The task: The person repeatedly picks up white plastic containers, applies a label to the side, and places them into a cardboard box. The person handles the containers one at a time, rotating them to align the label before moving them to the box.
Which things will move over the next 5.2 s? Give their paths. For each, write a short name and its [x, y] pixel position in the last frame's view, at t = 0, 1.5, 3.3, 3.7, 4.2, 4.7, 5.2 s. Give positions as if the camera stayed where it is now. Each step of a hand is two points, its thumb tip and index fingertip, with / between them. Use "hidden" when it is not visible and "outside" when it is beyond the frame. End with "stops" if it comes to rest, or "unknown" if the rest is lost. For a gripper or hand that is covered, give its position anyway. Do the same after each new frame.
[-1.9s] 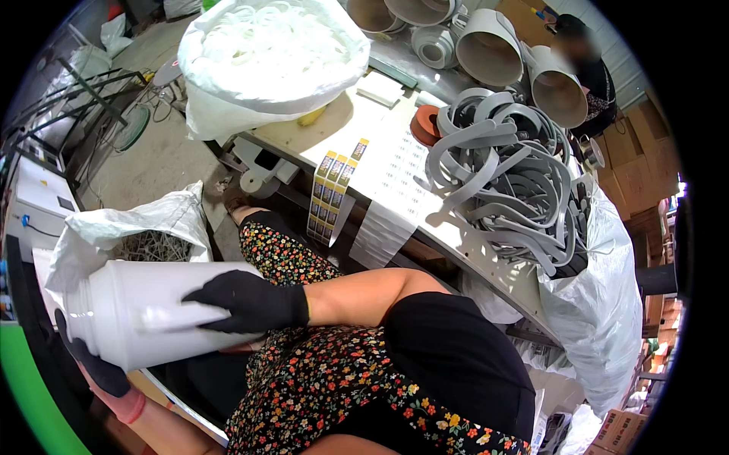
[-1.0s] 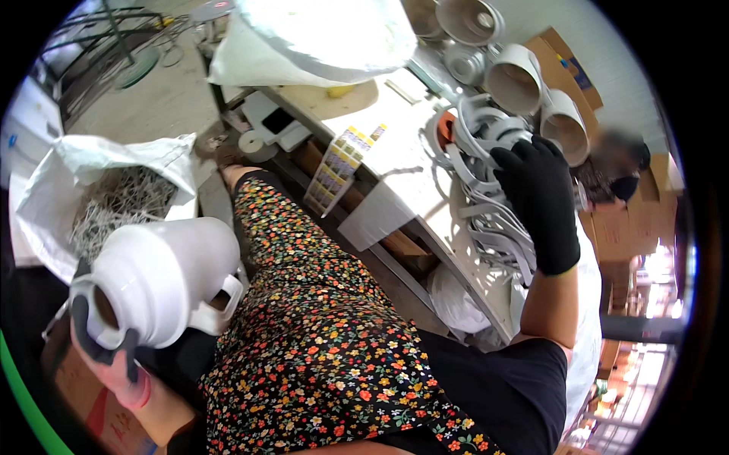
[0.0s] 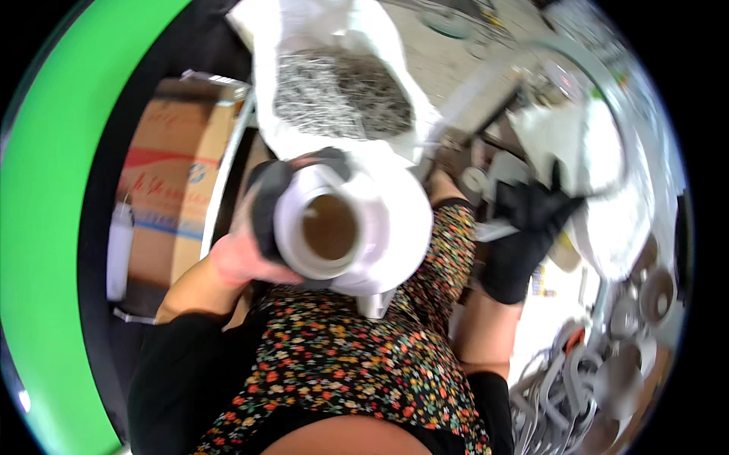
white plastic jug: [355, 225] [351, 227] [373, 198] hidden hidden hidden hidden
white plastic jug: [120, 250] [120, 250] hidden hidden hidden [186, 259] [177, 213]
grey curved carry handle: [564, 51] [417, 52] [419, 188] hidden hidden hidden hidden
left hand: [313, 292]/[328, 160] [295, 185]/[324, 132] [355, 178]/[369, 166] [387, 183]/[401, 179] [232, 184]/[238, 182] [176, 283]/[171, 295] [168, 218]/[174, 214]
right hand: [569, 195]/[543, 157] [450, 143]/[430, 135] [513, 245]/[495, 222] unknown

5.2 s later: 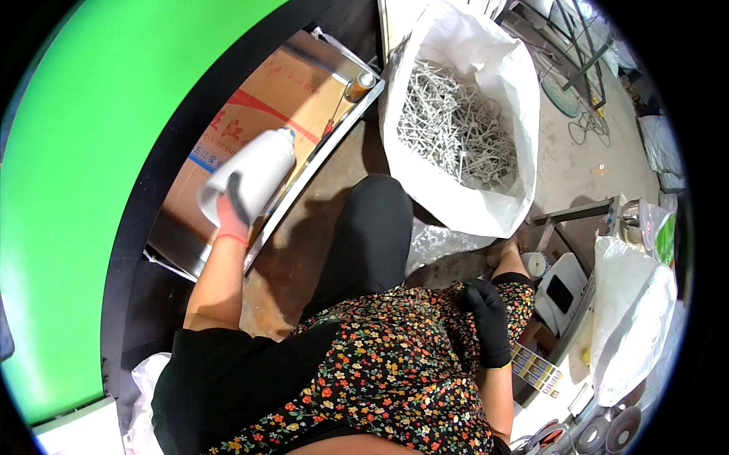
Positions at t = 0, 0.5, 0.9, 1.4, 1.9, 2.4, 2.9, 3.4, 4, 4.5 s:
white plastic jug: [248, 176] [527, 284] [545, 314] [533, 287] [503, 228] [565, 196] [503, 304] [506, 311] [500, 316] [499, 315]
white plastic ring: hidden hidden hidden hidden hidden hidden hidden [645, 297] [628, 364] [527, 297]
left hand: [239, 180]/[245, 176] [448, 325]/[473, 295] [483, 335]/[499, 317] [456, 240]/[466, 235] [405, 193]/[400, 163] [495, 253]/[524, 175] [480, 318]/[515, 266] [484, 323]/[518, 263] [473, 321]/[511, 277] [470, 326]/[510, 275]
right hand: [472, 292]/[467, 284] [574, 333]/[580, 314] [570, 374]/[574, 352] [581, 350]/[579, 331] [559, 298]/[563, 289] [522, 240]/[536, 217] [629, 308]/[631, 299] [638, 294]/[648, 292] [631, 363]/[635, 363] [523, 313]/[529, 295]

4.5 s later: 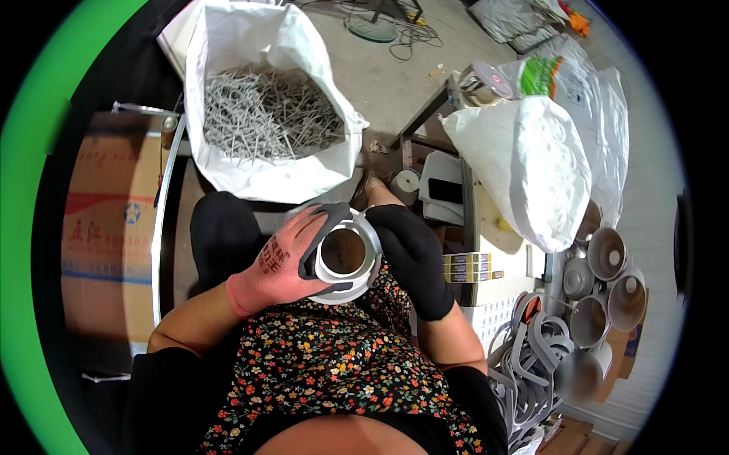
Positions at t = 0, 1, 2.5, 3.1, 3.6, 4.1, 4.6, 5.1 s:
white plastic jug: [344, 256] [346, 246] [307, 189] [374, 220] [381, 234] [355, 195] [352, 226] [340, 221]
small white sticker: hidden hidden [475, 332] [474, 222] [447, 177] hidden hidden hidden
white plastic ring: [370, 222] [362, 313] hidden hidden hidden hidden hidden hidden
left hand: [336, 281]/[337, 214] [360, 323]/[395, 282] [305, 60]/[314, 59] [366, 80]/[378, 79] [375, 93]/[388, 92] [310, 63]/[322, 53] [367, 106]/[379, 103] [353, 110]/[359, 110]
right hand: [378, 238]/[371, 219] [377, 324]/[371, 318] [470, 336]/[476, 332] [490, 228]/[503, 185] [444, 187]/[468, 126] [447, 156]/[468, 123] [400, 230]/[397, 217] [494, 272]/[502, 270]

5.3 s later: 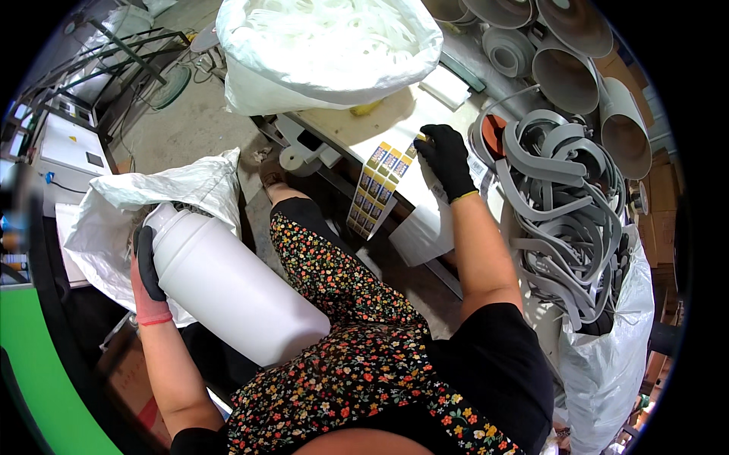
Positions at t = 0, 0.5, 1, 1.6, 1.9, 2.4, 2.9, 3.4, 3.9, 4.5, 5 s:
white plastic jug: [233, 287] [230, 292] [207, 309] [208, 318] [212, 315] [210, 320] [189, 314] [182, 296] [196, 306] [202, 367] [215, 385]
grey curved carry handle: [538, 166] [538, 166] [538, 166] [538, 166] [538, 166] [538, 166] [538, 166] [538, 166] [515, 154] [92, 257] [113, 312]
gold and blue brand label: [415, 147] [417, 144] [336, 207] [177, 325] [186, 314] [192, 308] [223, 371] hidden hidden hidden [159, 359]
left hand: [145, 234]/[155, 217] [139, 248]/[149, 229] [135, 262]/[135, 243] [138, 270]/[126, 247] [159, 282]/[140, 256] [192, 319]/[140, 260] [105, 370]/[65, 327] [103, 326]/[78, 290] [161, 337]/[116, 298] [232, 405]/[158, 391] [247, 439]/[216, 418]
right hand: [418, 143]/[424, 132] [423, 137]/[428, 131] [386, 184]/[388, 180] [212, 284]/[213, 279] [214, 280]/[218, 277] [215, 283]/[223, 283] [229, 261]/[223, 239] [275, 295]/[257, 274] [506, 114]/[500, 109] [202, 222]/[189, 239] [209, 323]/[194, 302]

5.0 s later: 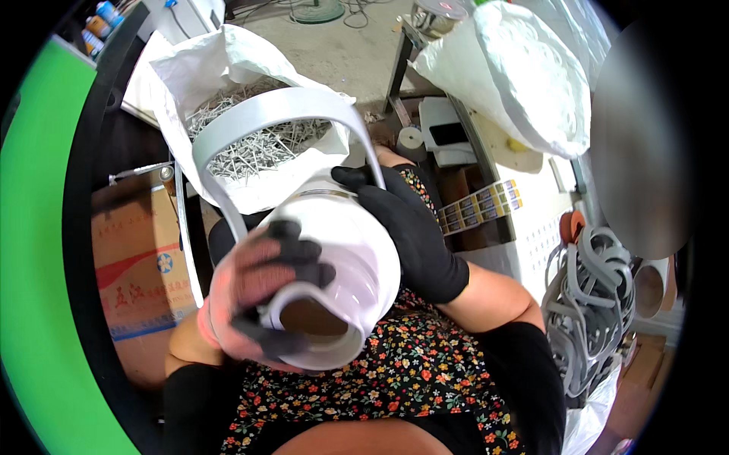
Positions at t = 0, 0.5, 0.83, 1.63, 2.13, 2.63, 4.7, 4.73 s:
white plastic jug: [325, 273] [375, 223] [370, 242] [315, 214] hidden hidden hidden hidden
grey curved carry handle: [285, 105] [335, 49] [320, 79] [450, 196] hidden hidden hidden hidden
gold and blue brand label: [325, 193] hidden hidden [237, 152] hidden hidden hidden hidden
left hand: [311, 359]/[311, 313] [286, 191]/[239, 132] [298, 180]/[312, 169] [290, 171]/[320, 166] [306, 188]/[323, 192] [307, 209]/[321, 210] [285, 207]/[280, 189] [273, 205]/[266, 186]
right hand: [363, 204]/[351, 176] [419, 151]/[393, 146] [409, 159]/[368, 168] [477, 193]/[447, 173] unknown

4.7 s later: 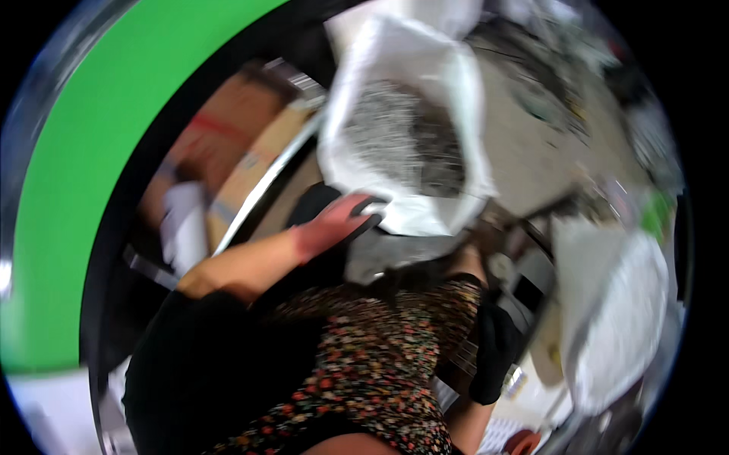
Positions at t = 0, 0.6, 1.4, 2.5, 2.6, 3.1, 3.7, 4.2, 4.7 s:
white plastic jug: [185, 225] [195, 227] [249, 152] [457, 142] [469, 154] [457, 178] [311, 207] [221, 342] [352, 435]
grey plastic sprue: hidden hidden [282, 107] [413, 154] [424, 158] [436, 188] [378, 208] [347, 323] hidden
left hand: [376, 219]/[385, 201] [191, 249]/[166, 252] [288, 213]/[295, 197] [421, 178]/[423, 144] [424, 179]/[427, 149] [432, 213]/[440, 172] [376, 235]/[376, 183] [325, 339]/[379, 276] [355, 346]/[400, 297]
right hand: [488, 319]/[487, 310] [421, 313]/[420, 302] [429, 248]/[401, 228] [411, 371]/[415, 368] [405, 371]/[408, 368] [415, 370]/[414, 369] [474, 367]/[473, 363] [325, 347]/[329, 323] [364, 375]/[373, 354]

